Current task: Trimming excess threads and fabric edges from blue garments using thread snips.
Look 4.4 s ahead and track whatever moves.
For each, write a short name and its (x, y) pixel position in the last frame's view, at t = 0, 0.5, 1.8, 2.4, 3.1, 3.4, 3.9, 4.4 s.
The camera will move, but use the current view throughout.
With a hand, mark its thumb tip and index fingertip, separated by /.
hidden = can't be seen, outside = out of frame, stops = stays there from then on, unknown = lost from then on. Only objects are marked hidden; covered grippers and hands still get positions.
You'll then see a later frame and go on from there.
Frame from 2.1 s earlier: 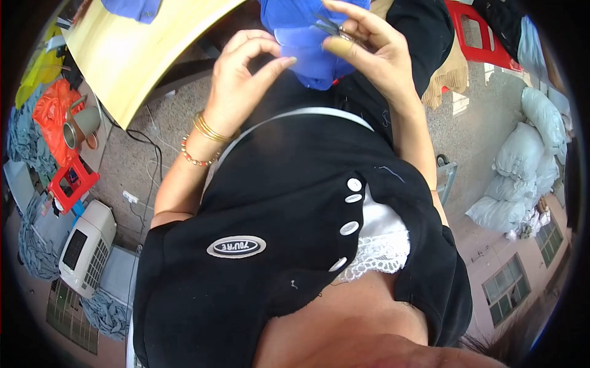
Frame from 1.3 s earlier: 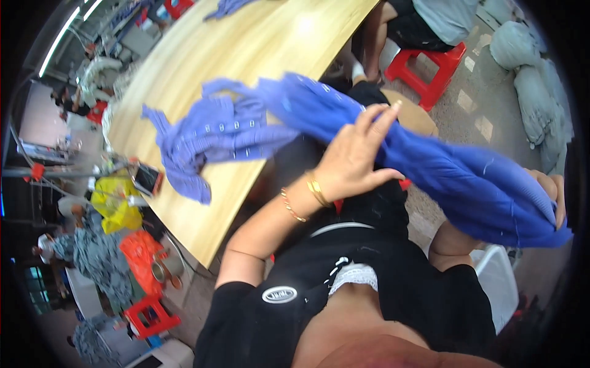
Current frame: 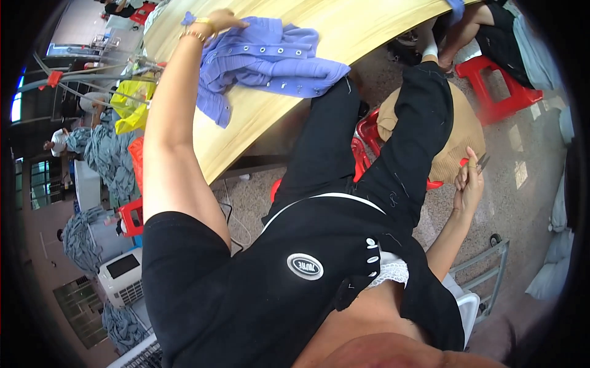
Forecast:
periwinkle knit garment with metal hooks: (265, 60) (255, 72) (281, 58) (263, 70) (92, 60) (242, 40) (268, 54) (345, 87)
thread snips: (481, 165) (397, 112) (406, 135) (474, 54) hidden hidden hidden hidden
left hand: (247, 20)/(233, 11) (235, 62)/(225, 56) (349, 93)/(312, 55) (265, 44)/(271, 40) (129, 10)/outside (217, 74)/(220, 52) (190, 81)/(190, 64) (228, 143)/(233, 132)
right hand: (472, 159)/(468, 147) (380, 113)/(383, 94) (360, 144)/(365, 141) (481, 22)/(487, 54) unknown

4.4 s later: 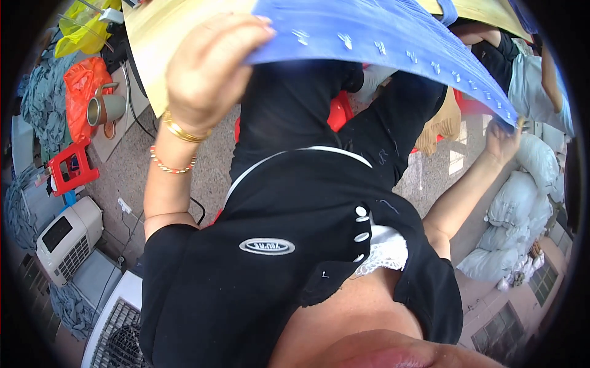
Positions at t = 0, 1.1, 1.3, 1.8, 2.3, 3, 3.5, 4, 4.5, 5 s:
periwinkle knit garment with metal hooks: (369, 32) (337, 52) (325, 51) (298, 47) (280, 49) (279, 50) (310, 48) (306, 47) (297, 44) (322, 44)
thread snips: hidden (425, 72) (399, 78) (322, 63) (294, 56) (290, 57) (358, 44) (347, 58) (326, 60) (383, 53)
left hand: (234, 44)/(262, 25) (283, 69)/(269, 47) (270, 73)/(258, 55) (264, 66)/(264, 56) (265, 71)/(261, 64) (266, 80)/(259, 73) (285, 65)/(281, 46) (280, 59)/(274, 52) (285, 65)/(278, 56) (310, 74)/(300, 49)
right hand: (521, 119)/(515, 126) (403, 71)/(408, 52) (372, 78)/(377, 54) (325, 79)/(317, 42) (311, 71)/(300, 42) (311, 71)/(302, 50) (349, 59)/(355, 25) (337, 75)/(340, 38) (326, 72)/(324, 39) (357, 55)/(366, 25)

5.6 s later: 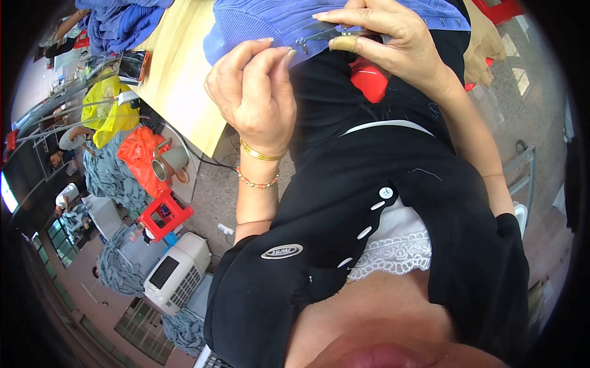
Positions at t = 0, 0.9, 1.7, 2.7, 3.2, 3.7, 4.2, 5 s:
periwinkle knit garment with metal hooks: (290, 23) (279, 29) (279, 43) (261, 42) stops
thread snips: (341, 30) (344, 25) (350, 31) (299, 46) (295, 48) stops
left hand: (288, 55)/(284, 50) (258, 61)/(238, 57) (213, 73)/(198, 63) (251, 75)/(243, 69) (256, 68)/(247, 60) stops
right hand: (338, 44)/(322, 12) (333, 36)/(323, 16) (336, 46)/(322, 18) (307, 56)/(285, 28) (307, 59)/(288, 31) stops

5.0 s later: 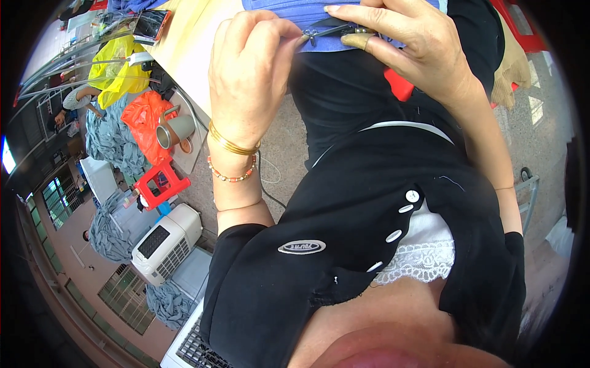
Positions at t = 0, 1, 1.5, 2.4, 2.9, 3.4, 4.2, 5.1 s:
periwinkle knit garment with metal hooks: (304, 15) (303, 16) (296, 18) (320, 19) (331, 16) (330, 13) (330, 23) (331, 22)
thread snips: (345, 28) (342, 29) (336, 30) (388, 19) (388, 26) (376, 31) (415, 17) (402, 23)
left hand: (291, 41)/(290, 31) (289, 38)/(286, 31) (293, 47)/(279, 39) (336, 82)/(323, 70) (314, 35)/(314, 24) (328, 41)/(321, 35) (243, 4)/outside (254, 15)/(251, 17)
right hand: (356, 41)/(342, 10) (353, 41)/(339, 9) (350, 41)/(332, 10) (380, 36)/outside (383, 40)/(376, 4) (377, 43)/(364, 9) (390, 28)/outside (389, 36)/(380, 4)

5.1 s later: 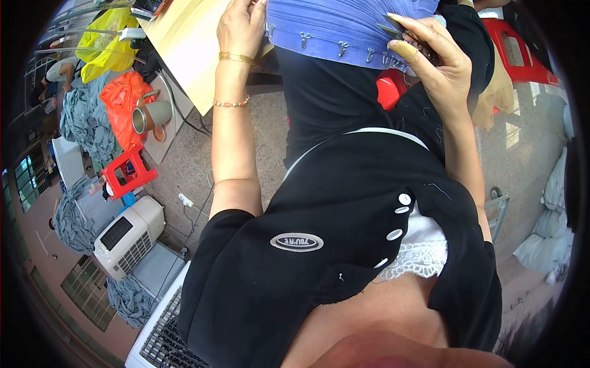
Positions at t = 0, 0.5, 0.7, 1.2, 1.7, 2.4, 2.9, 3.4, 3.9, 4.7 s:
periwinkle knit garment with metal hooks: (336, 26) (336, 26) (334, 23) (328, 20) (310, 23) (302, 22) (332, 30) (346, 33) stops
thread snips: (407, 39) (388, 39) (373, 45) (357, 40) (334, 33) (322, 35) (403, 23) (395, 37) (389, 42) (374, 43)
left hand: (259, 6)/(256, 8) (291, 47)/(286, 28) (293, 42)/(285, 24) (294, 31)/(287, 27) (283, 44)/(281, 37) (280, 46)/(278, 37) (294, 97)/(297, 83) (312, 47)/(311, 28) (315, 47)/(320, 38) (314, 37)/(312, 22)
right hand: (392, 48)/(391, 18) (381, 55)/(376, 22) (370, 63)/(358, 30) (359, 57)/(348, 21) (349, 48)/(336, 14) (342, 50)/(328, 24) (393, 42)/(390, 6) (388, 58)/(386, 20) (384, 60)/(381, 23) (373, 52)/(369, 27)

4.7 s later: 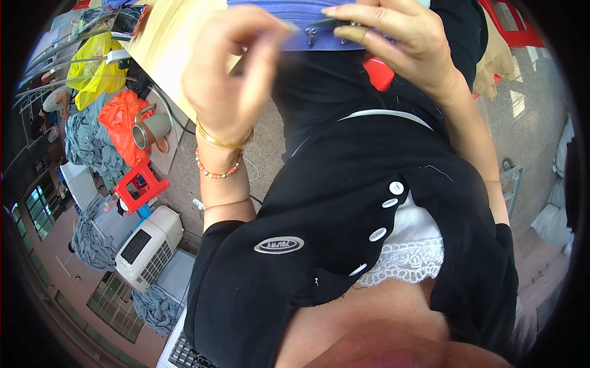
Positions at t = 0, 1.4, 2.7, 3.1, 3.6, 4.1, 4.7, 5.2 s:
periwinkle knit garment with metal hooks: (309, 18) (301, 5) (289, 18) (285, 26) (288, 26) (284, 27) (285, 8) (301, 19)
thread snips: (343, 23) (363, 6) (277, 12) (274, 15) (268, 17) (256, 23) outside outside
left hand: (277, 30)/(269, 16) (239, 30)/(233, 15) (244, 36)/(241, 15) (250, 34)/(254, 19) (258, 14)/(252, 3) (253, 31)/(245, 14) (205, 32)/(206, 24) (278, 42)/(261, 25)
right hand: (344, 33)/(333, 7) (355, 27)/outside (302, 27)/outside (301, 28)/(270, 0) (291, 28)/(264, 6) (281, 22)/(256, 8) (336, 1)/outside (336, 20)/outside

